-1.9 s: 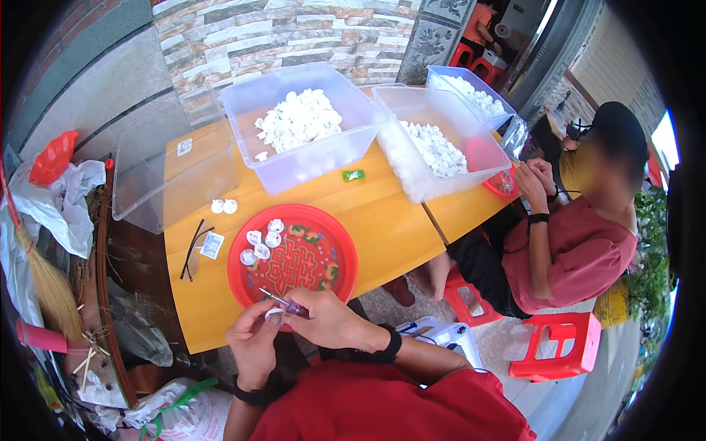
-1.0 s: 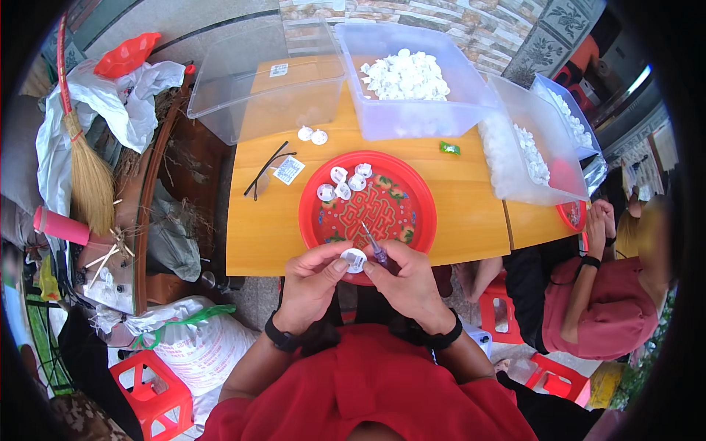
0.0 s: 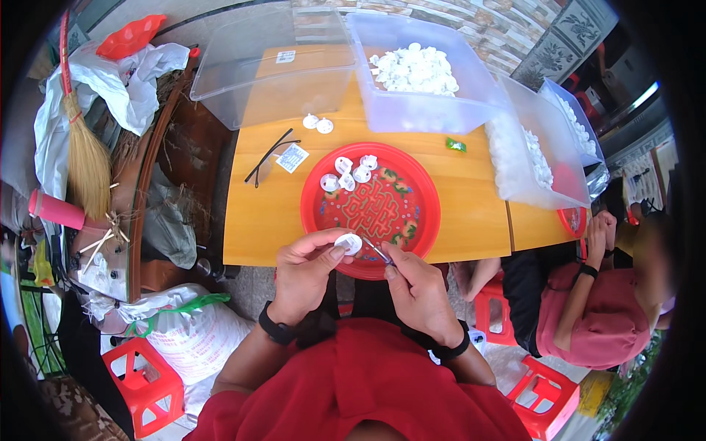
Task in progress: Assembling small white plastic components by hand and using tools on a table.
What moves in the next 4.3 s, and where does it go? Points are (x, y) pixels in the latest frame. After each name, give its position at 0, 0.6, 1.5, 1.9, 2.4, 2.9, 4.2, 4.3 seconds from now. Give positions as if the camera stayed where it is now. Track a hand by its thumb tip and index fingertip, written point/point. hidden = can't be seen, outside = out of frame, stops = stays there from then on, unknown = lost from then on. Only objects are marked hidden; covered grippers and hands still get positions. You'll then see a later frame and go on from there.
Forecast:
small purple-handled screwdriver: (384, 257) (375, 266) (373, 267) (376, 268) (379, 268) (379, 265) (384, 266) (386, 265)
right hand: (388, 270)/(386, 248) (381, 281)/(379, 257) (382, 279)/(377, 254) (381, 279)/(369, 242) (385, 278)/(366, 244) (383, 276)/(371, 257) (392, 280)/(387, 258) (396, 282)/(391, 259)

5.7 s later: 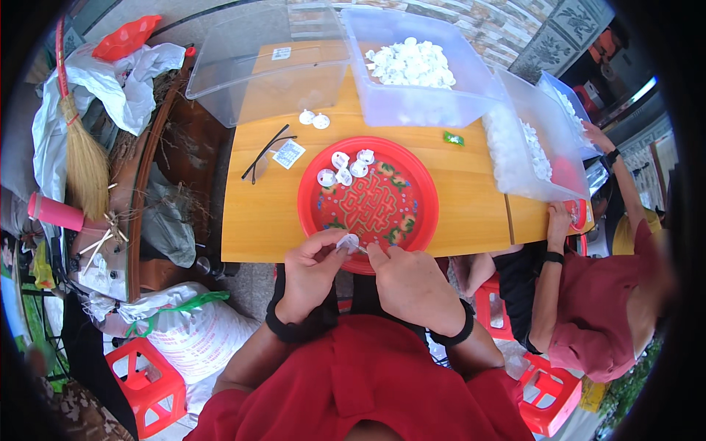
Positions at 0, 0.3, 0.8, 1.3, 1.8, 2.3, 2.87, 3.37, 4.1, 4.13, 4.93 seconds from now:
small purple-handled screwdriver: (368, 252) (373, 261) (370, 261) (365, 257) (372, 254) (372, 256) (390, 240) (407, 224) (395, 255) (393, 255) (366, 258)
round white plastic component: (347, 244) (348, 234) (352, 234) (351, 233) (351, 237) (353, 241) (358, 255) (344, 236) (350, 243) stops
right hand: (387, 273)/(385, 258) (382, 271)/(368, 251) (374, 276)/(367, 255) (369, 283)/(368, 251) (385, 275)/(378, 246) (395, 276)/(383, 247) (391, 287)/(383, 261) (424, 249)/(418, 224) (415, 274)/(404, 245) (414, 276)/(401, 245) (395, 285)/(379, 253)

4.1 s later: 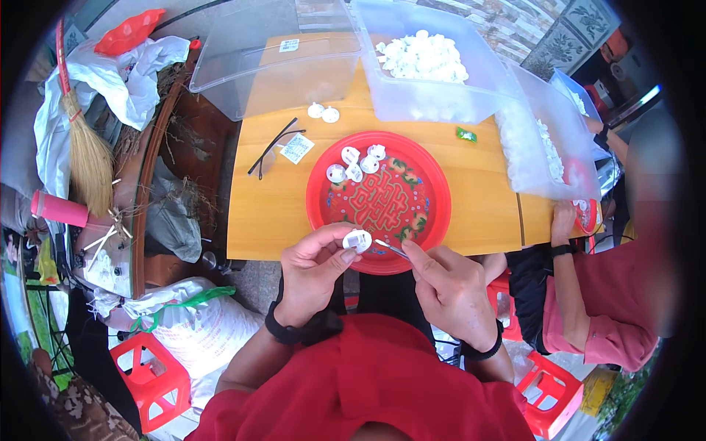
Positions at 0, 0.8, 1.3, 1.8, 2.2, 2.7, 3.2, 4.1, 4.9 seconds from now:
small purple-handled screwdriver: (403, 255) (374, 257) (378, 242) (369, 252) (365, 251) (373, 254) (360, 249) (398, 145) (354, 161)
round white plastic component: (357, 241) (358, 247) (343, 232) (342, 235) (346, 238) (340, 232) (349, 237) (381, 161) hidden
left hand: (354, 252)/(354, 227) (354, 258)/(356, 239) (344, 246)/(342, 226) (341, 246)/(338, 225) (346, 249)/(344, 231) (339, 242)/(338, 222) (346, 248)/(347, 230) (349, 254)/(346, 223) (351, 259)/(350, 246)
right hand: (424, 276)/(412, 245) (405, 285)/(388, 252) (402, 276)/(389, 240) (392, 282)/(381, 245) (386, 286)/(377, 245) (395, 283)/(387, 249) (385, 284)/(373, 246) (397, 156)/(395, 150) (365, 170)/(362, 164)

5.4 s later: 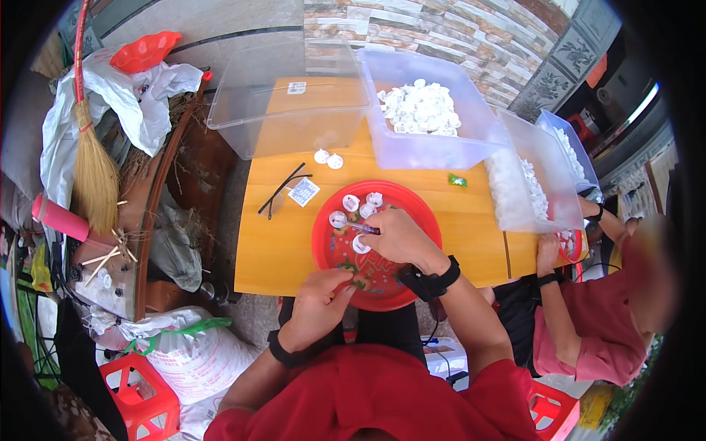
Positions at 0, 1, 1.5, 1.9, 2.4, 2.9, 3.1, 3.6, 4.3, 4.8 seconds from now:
small purple-handled screwdriver: (362, 228) (372, 292) (382, 289) (378, 292) (379, 269) (398, 279) (394, 299) (381, 299) stops
round white plastic component: (361, 244) (377, 304) (376, 297) (371, 298) (359, 293) (357, 274) stops
left hand: (351, 288)/(351, 278) (370, 300)/(375, 286) (366, 297)/(373, 285) (366, 304)/(372, 290) (351, 291)/(356, 279) (347, 280)/(352, 260) (351, 283)/(354, 263) (353, 286)/(355, 265) stops
right hand: (366, 240)/(373, 237) (386, 297)/(384, 290) (380, 301)/(382, 295) (378, 304)/(381, 300) (384, 275)/(377, 258) (403, 294)/(403, 272) (397, 312)/(396, 283) (389, 318)/(384, 286) stops

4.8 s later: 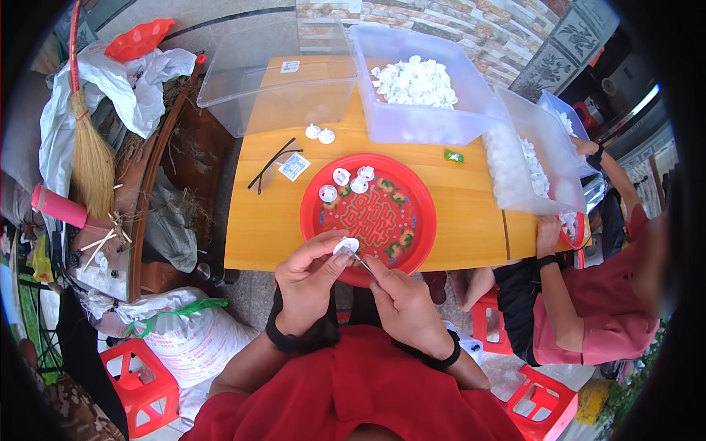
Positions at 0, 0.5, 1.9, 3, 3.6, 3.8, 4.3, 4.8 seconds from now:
left hand: (345, 260)/(344, 241) (347, 268)/(348, 251) (348, 265)/(350, 248) (340, 264)/(343, 244) (347, 266)/(351, 249) (347, 263)/(346, 241) (354, 260)/(355, 241) (357, 265)/(357, 250)
right hand: (375, 292)/(369, 258) (385, 287)/(374, 245) (394, 292)/(383, 259) (391, 295)/(383, 265) (388, 303)/(379, 268) (383, 295)/(377, 263) (376, 298)/(375, 266) (379, 305)/(381, 262)

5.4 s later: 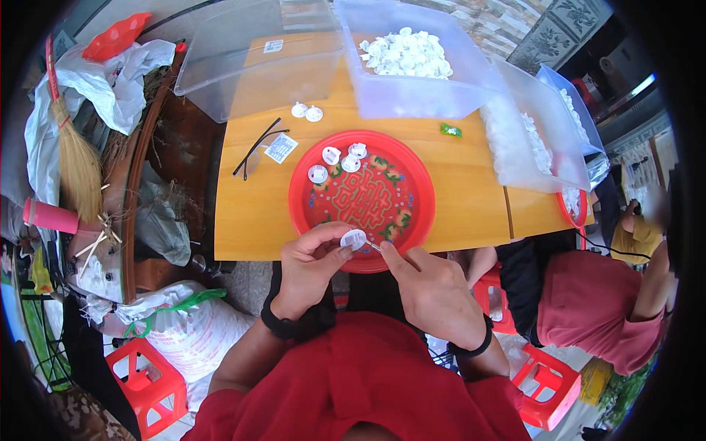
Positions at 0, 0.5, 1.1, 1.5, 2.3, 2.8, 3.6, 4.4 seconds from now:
small purple-handled screwdriver: (376, 248) (372, 255) (364, 255) (357, 252) (370, 260) (366, 254) (367, 225) (321, 166)
left hand: (350, 250)/(351, 228) (355, 256)/(359, 234) (349, 257)/(355, 241) (345, 251)/(350, 234) (343, 254)/(344, 232) (346, 255)/(346, 236) (354, 259)/(357, 235) (333, 252)/(330, 236)
right hand: (410, 283)/(392, 248) (406, 288)/(388, 254) (394, 281)/(387, 259) (383, 287)/(374, 252) (393, 292)/(385, 257) (386, 287)/(379, 252) (364, 242)/(369, 238) (328, 175)/(338, 170)

